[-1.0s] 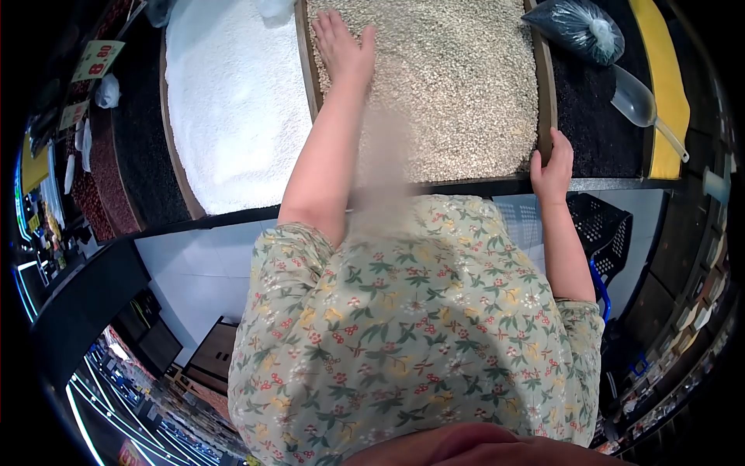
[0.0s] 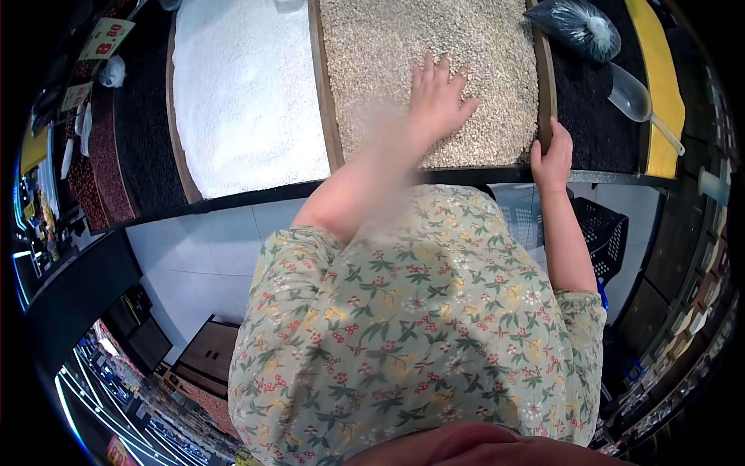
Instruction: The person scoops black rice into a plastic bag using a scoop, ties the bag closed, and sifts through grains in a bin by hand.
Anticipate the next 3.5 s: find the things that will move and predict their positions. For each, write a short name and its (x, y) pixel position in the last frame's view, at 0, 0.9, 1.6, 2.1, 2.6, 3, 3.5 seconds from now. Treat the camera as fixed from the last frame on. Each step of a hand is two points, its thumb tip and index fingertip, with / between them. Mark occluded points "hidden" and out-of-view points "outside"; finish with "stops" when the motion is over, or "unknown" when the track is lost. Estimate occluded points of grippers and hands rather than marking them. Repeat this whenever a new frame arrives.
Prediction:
left hand: (475, 100)/(456, 70) (473, 73)/(435, 35) (431, 154)/(434, 109) (443, 110)/(461, 83) (427, 66)/(433, 43) (463, 156)/(485, 142) (435, 98)/(449, 80)

